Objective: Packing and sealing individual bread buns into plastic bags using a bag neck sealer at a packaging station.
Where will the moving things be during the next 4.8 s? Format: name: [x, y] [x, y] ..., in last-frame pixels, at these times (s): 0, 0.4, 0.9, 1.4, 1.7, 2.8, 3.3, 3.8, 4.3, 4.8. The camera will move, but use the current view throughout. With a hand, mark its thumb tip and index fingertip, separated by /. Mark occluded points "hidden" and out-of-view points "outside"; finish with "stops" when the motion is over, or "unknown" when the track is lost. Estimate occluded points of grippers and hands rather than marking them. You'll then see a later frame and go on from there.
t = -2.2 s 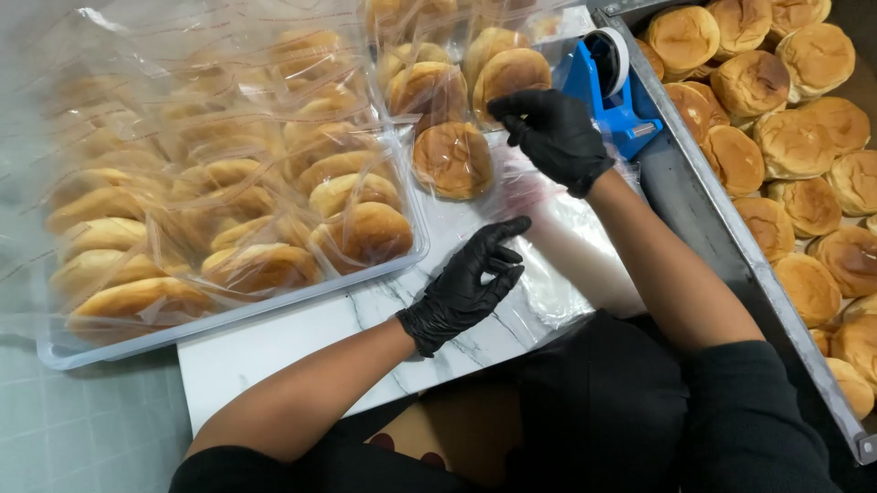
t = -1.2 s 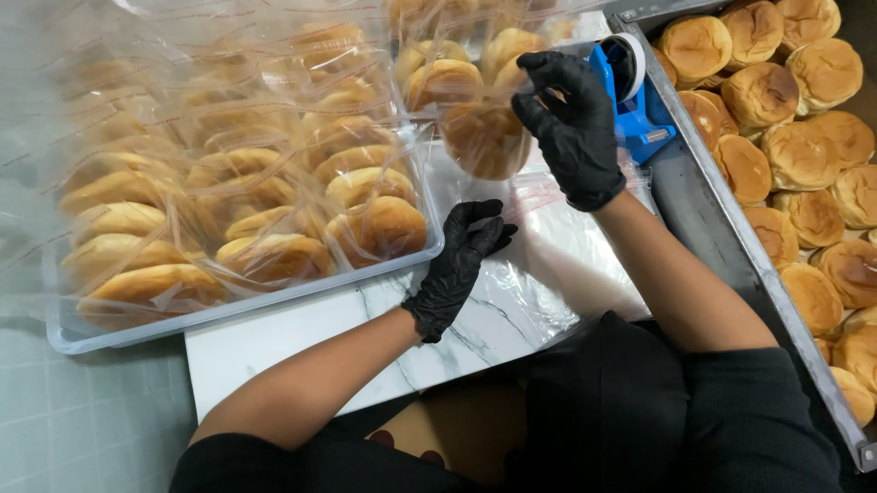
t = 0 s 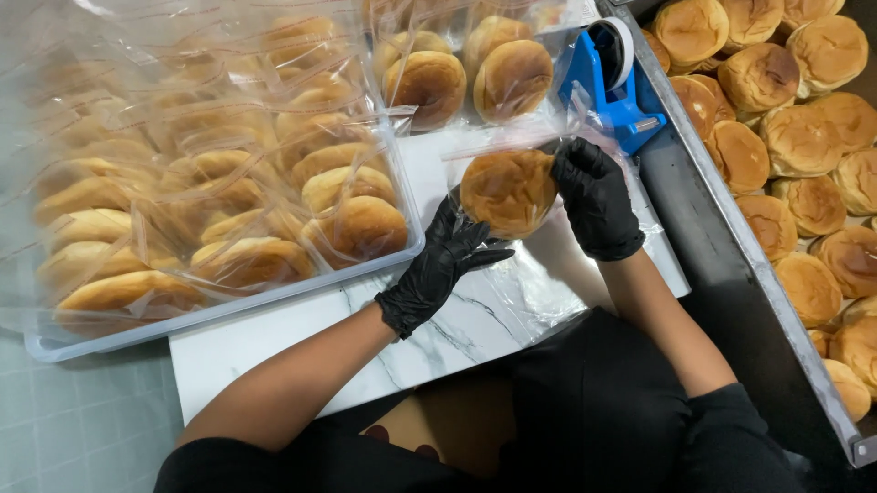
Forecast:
bun in a clear plastic bag: [508, 192] [512, 206] [518, 206] [536, 197] [549, 203] [555, 227] [541, 230] [544, 247] [592, 163] [434, 112]
left hand: [491, 227]/[475, 184] [486, 210]/[476, 180] [490, 198]/[482, 169] [476, 222]/[484, 200] [480, 223]/[482, 198] [476, 229]/[476, 212] [516, 256]/[509, 226] [507, 252]/[504, 230] [488, 232]/[504, 216] [500, 249]/[500, 204]
right hand: [543, 155]/[546, 141] [569, 151]/[569, 148] [550, 154]/[550, 146] [582, 132]/[587, 127] [597, 137]/[602, 145] [592, 158]/[605, 167] [569, 191]/[578, 177] [559, 223]/[558, 181] [622, 163]/[619, 151] [446, 111]/[454, 79]

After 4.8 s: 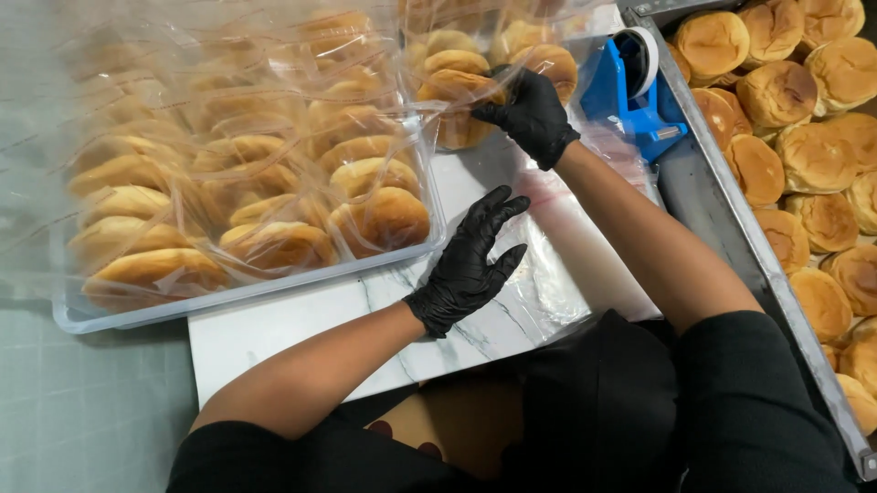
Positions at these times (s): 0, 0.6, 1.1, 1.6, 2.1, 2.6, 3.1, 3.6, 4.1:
bun in a clear plastic bag: [459, 110] [466, 141] [463, 155] [460, 158] [494, 142] [535, 144] [535, 119] [481, 98] [467, 113]
left hand: [520, 247]/[524, 201] [526, 251]/[530, 207] [519, 250]/[522, 202] [500, 227]/[473, 174] [519, 232]/[517, 177] [555, 193]/[545, 88] [498, 69]/[482, 51] [432, 46]/[426, 39] [490, 190]/[499, 173]
right hand: [471, 109]/[481, 78] [480, 137]/[488, 117] [496, 130]/[507, 102] [470, 137]/[494, 119] [491, 137]/[527, 122] [528, 133]/[553, 95] [541, 112]/[564, 86] [487, 94]/[507, 72] [480, 92]/[499, 85]

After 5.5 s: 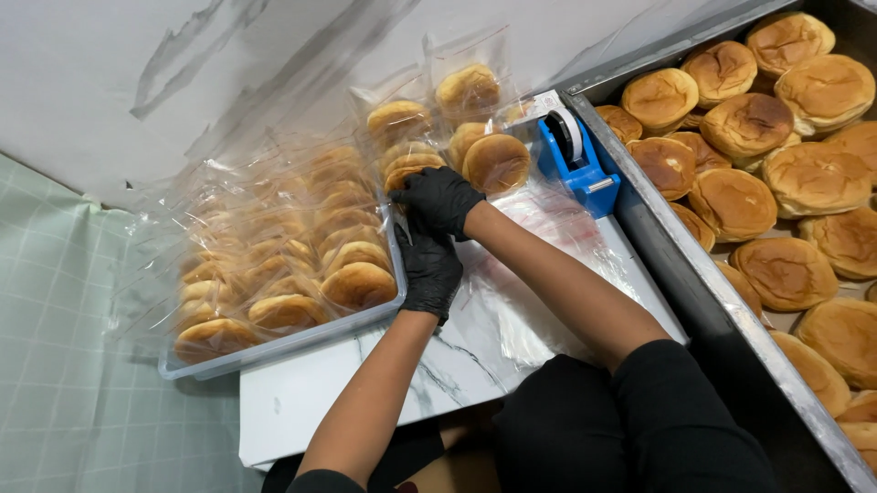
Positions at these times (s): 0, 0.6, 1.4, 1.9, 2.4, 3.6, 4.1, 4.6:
left hand: [447, 233]/[432, 206] [429, 227]/[405, 218] [459, 234]/[421, 214] [464, 241]/[423, 211] [465, 249]/[425, 220] [460, 263]/[429, 233] [434, 231]/[398, 214] [434, 226]/[392, 207]
right hand: [402, 203]/[392, 192] [405, 211]/[380, 190] [395, 202]/[374, 182] [428, 190]/[394, 184] [470, 222]/[449, 228] [457, 246]/[426, 230] [431, 230]/[409, 215] [436, 231]/[419, 221]

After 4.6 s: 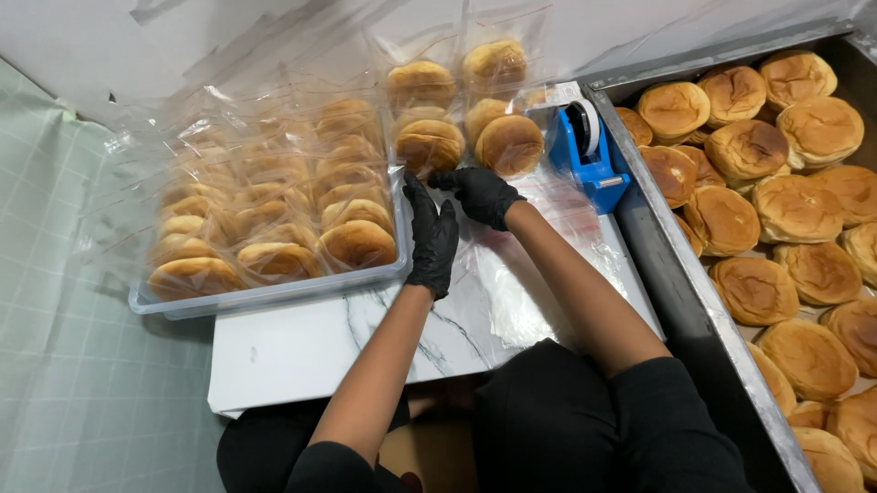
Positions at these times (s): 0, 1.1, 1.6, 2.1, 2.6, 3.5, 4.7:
bun in a clear plastic bag: [429, 149] [436, 196] stops
empty clear plastic bag: hidden hidden hidden [529, 276] [543, 262] [528, 274] [530, 275]
left hand: [447, 196]/[407, 169] [513, 296]/[507, 238] [514, 281]/[507, 221] [499, 268]/[482, 212] [529, 340]/[548, 284] [530, 313]/[541, 261] [486, 251]/[484, 215]
right hand: [449, 201]/[433, 189] [558, 200]/[541, 182] [535, 227]/[544, 222] [524, 218]/[533, 222] [543, 192]/[542, 197] [531, 195]/[534, 201] [564, 207]/[563, 207]

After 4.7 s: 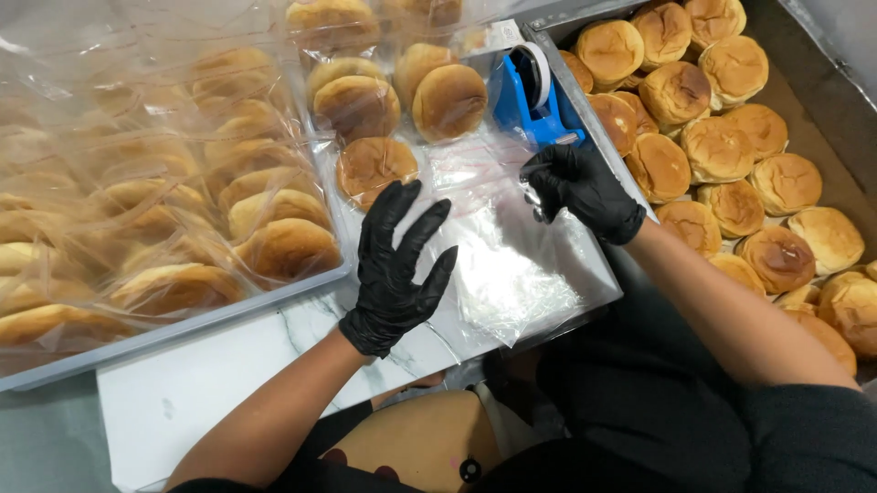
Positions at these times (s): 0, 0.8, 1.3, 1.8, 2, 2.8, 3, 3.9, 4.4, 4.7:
empty clear plastic bag: [504, 263] [488, 279] [497, 273] [484, 283] [491, 278] [484, 274] [480, 275] [475, 277] [476, 277] [489, 274]
left hand: [454, 245]/[449, 204] [445, 229]/[441, 231] [447, 230]/[445, 238] [470, 255]/[471, 227] [469, 273]/[480, 232] [457, 235]/[454, 214] [455, 236]/[452, 224] [444, 236]/[438, 232] [440, 228]/[438, 226] [458, 248]/[447, 222]
right hand: [525, 175]/[522, 175] [496, 209]/[495, 206] [501, 201]/[502, 198] [459, 301]/[465, 200] [483, 235]/[492, 179] [501, 211]/[499, 193] [499, 207]/[498, 196] [503, 208]/[498, 201] [492, 218]/[490, 200] [495, 215]/[497, 206]

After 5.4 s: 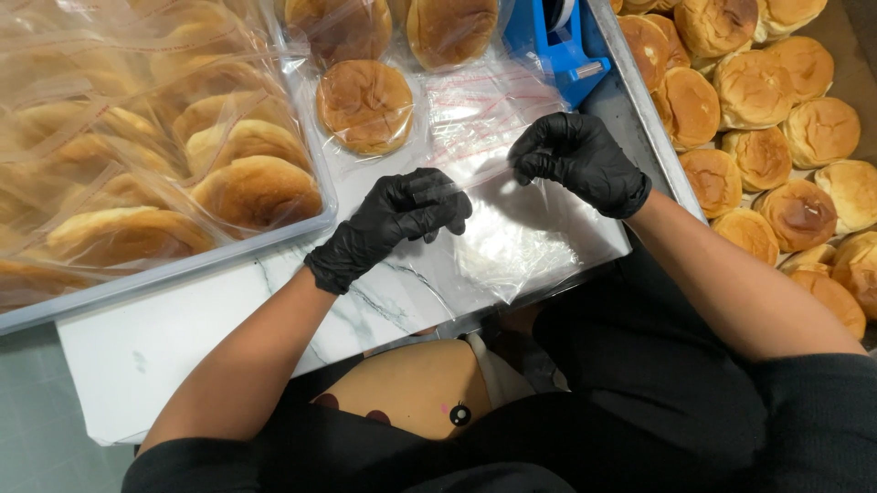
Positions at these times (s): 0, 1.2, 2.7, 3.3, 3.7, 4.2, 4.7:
left hand: [466, 208]/[471, 206] [451, 188]/[437, 147] [440, 176]/[432, 183] [425, 162]/[443, 183] [436, 181]/[434, 178] [448, 187]/[449, 191] [441, 187]/[443, 190]
right hand: [504, 167]/[503, 159] [532, 128]/[535, 131] [518, 153]/[519, 152] [515, 154]/[515, 155] [521, 154]/[520, 156] [539, 130]/[530, 138] [545, 115]/[529, 127]

